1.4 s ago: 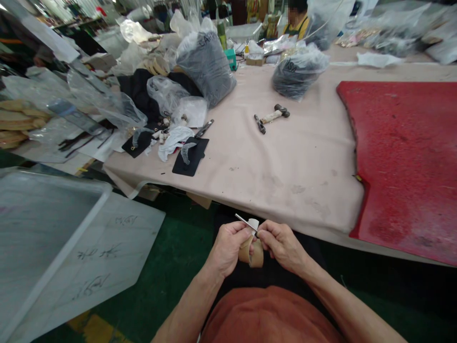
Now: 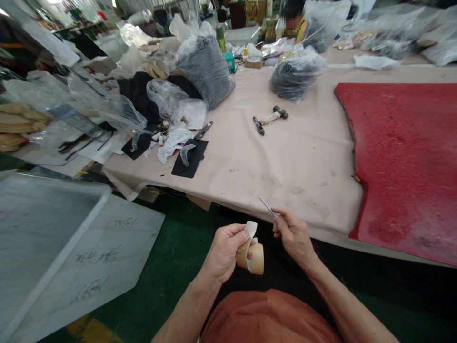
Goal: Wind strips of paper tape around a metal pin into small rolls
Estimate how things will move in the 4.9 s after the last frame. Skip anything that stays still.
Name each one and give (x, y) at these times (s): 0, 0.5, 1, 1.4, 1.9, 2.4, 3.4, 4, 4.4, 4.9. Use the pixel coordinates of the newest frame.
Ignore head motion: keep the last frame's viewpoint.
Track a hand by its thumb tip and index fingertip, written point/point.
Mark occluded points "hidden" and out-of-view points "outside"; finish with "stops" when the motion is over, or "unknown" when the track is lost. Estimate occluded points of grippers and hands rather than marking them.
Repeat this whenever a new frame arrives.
thin metal pin: (269, 209) (265, 216) (259, 226) (262, 231) (267, 238) (274, 247) (228, 224) (220, 230) (220, 232) (223, 232)
curled tan paper tape strip: (251, 253) (249, 255) (238, 262) (240, 263) (239, 260) (240, 266) (206, 283) (207, 277) (209, 275) (211, 277)
left hand: (253, 230)/(254, 236) (253, 235)/(252, 243) (252, 240)/(247, 248) (248, 239)/(248, 248) (245, 241)/(247, 249) (237, 240)/(238, 245) (199, 249)/(216, 246) (207, 248)/(212, 246) (209, 246)/(213, 244) (209, 249)/(213, 253)
right hand: (275, 219)/(271, 214) (275, 238)/(266, 218) (247, 240)/(244, 230) (248, 235)/(254, 238) (252, 239)/(254, 243) (258, 252)/(263, 263) (219, 232)/(227, 236) (205, 240)/(219, 242) (205, 241)/(220, 243) (208, 244)/(219, 250)

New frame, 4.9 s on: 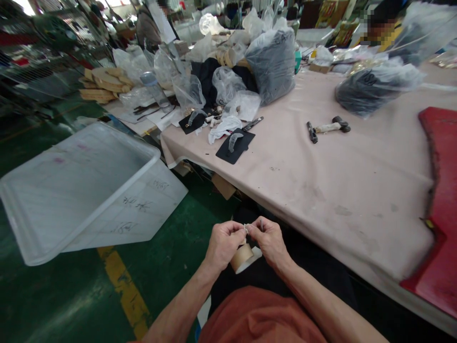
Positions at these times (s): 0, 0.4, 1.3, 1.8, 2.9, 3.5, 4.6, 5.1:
thin metal pin: (266, 219) (270, 220) (265, 222) (263, 224) (287, 230) (431, 342) (326, 246) (326, 241)
curled tan paper tape strip: (243, 255) (240, 253) (252, 253) (245, 229) (270, 258) (299, 257) (304, 259) (308, 243)
left hand: (246, 230)/(246, 235) (239, 232)/(239, 232) (248, 232)/(249, 233) (248, 237)/(253, 237) (276, 237)/(268, 231) (309, 218)/(299, 230) (301, 232)/(305, 230) (304, 244)/(295, 249)
right hand: (247, 225)/(253, 235) (256, 220)/(247, 226) (252, 224)/(253, 232) (251, 230)/(258, 236) (278, 236)/(277, 232) (422, 327)/(412, 338) (317, 253)/(314, 256) (313, 246)/(313, 251)

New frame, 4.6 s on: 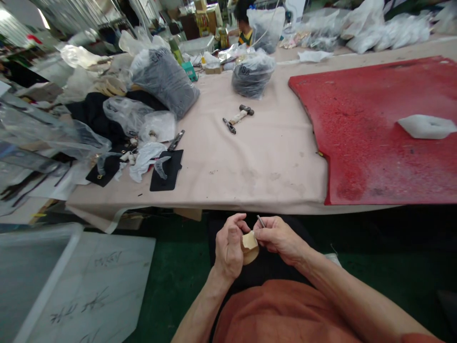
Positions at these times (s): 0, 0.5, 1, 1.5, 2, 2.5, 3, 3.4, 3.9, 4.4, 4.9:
thin metal pin: (261, 222) (259, 218) (259, 217) (260, 211) (249, 227) (246, 227) (245, 227) (244, 229) stops
curled tan paper tape strip: (249, 247) (248, 230) (246, 235) (247, 240) (246, 241) (246, 241) (245, 241) (245, 241) (243, 242) (243, 242) (239, 241)
left hand: (236, 226)/(245, 218) (245, 232)/(243, 242) (240, 228)/(242, 218) (243, 229)/(245, 229) (242, 230)/(243, 225) (240, 232)/(243, 227) (239, 233)/(242, 227) (239, 234)/(241, 229) (238, 232)/(240, 228) stops
right hand: (255, 235)/(258, 237) (251, 230)/(256, 233) (253, 230)/(256, 233) (261, 221)/(253, 216) (256, 229)/(249, 219) (254, 229)/(247, 223) (252, 230)/(245, 228) (252, 230)/(245, 229) (249, 230)/(243, 229) (248, 231)/(243, 231) (247, 232)/(248, 243)

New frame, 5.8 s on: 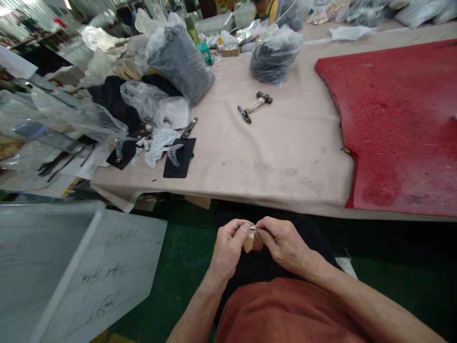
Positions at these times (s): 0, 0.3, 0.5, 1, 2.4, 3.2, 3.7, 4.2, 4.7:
thin metal pin: (255, 229) (253, 228) (250, 228) (251, 228) (248, 227) (249, 225) (247, 225) stops
curled tan paper tape strip: (253, 241) (256, 247) (255, 246) (252, 265) (249, 262) (249, 261) (246, 263) (246, 259) (248, 257)
left hand: (249, 225)/(252, 229) (251, 227)/(254, 233) (251, 231)/(254, 234) (249, 226)/(249, 237) (250, 228)/(249, 234) (245, 225)/(248, 236) (244, 229)/(246, 242) stops
right hand: (260, 231)/(257, 236) (260, 230)/(258, 237) (259, 231)/(257, 238) (257, 231)/(256, 239) (252, 229)/(257, 242) (252, 232)/(256, 243) (251, 227)/(257, 240) (250, 226)/(253, 237) (251, 224)/(249, 232)

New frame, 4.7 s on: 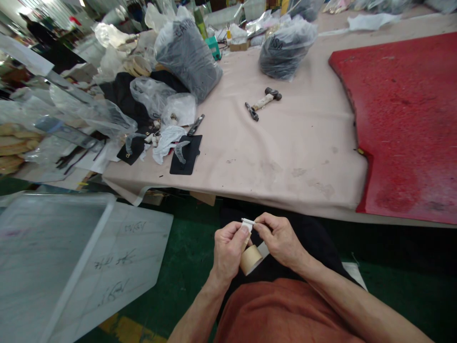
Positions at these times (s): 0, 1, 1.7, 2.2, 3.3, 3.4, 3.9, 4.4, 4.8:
curled tan paper tape strip: (251, 257) (253, 257) (250, 247) (249, 232) (250, 259) (250, 259) (249, 259) (251, 259) (253, 259)
left hand: (247, 227)/(250, 240) (249, 220)/(250, 237) (250, 226)/(246, 223) (249, 224)/(241, 223) (250, 231)/(253, 226) (248, 222)/(253, 230) (250, 225)/(253, 230) (249, 224)/(252, 234) (249, 224)/(253, 236)
right hand: (255, 224)/(253, 232) (257, 229)/(256, 233) (256, 225)/(263, 240) (258, 223)/(262, 237) (261, 221)/(263, 232) (261, 222)/(263, 233) (259, 223)/(260, 234) (257, 222)/(256, 231) (257, 223)/(256, 228)

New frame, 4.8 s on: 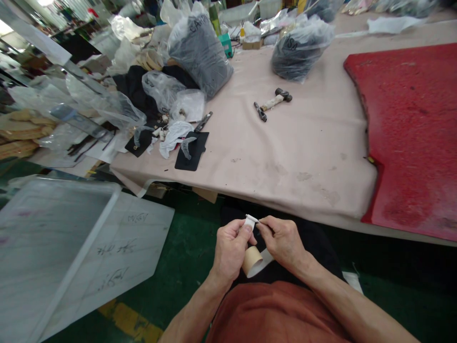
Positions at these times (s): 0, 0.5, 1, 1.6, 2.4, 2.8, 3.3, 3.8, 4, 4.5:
curled tan paper tape strip: (253, 259) (255, 260) (252, 257) (250, 261) (250, 264) (252, 259) (247, 264) stops
right hand: (259, 224)/(257, 229) (263, 226)/(262, 235) (256, 232)/(258, 243) (258, 227)/(258, 238) (260, 229)/(258, 233) (260, 231)/(258, 237) (257, 226)/(261, 236) (259, 225)/(259, 234) stops

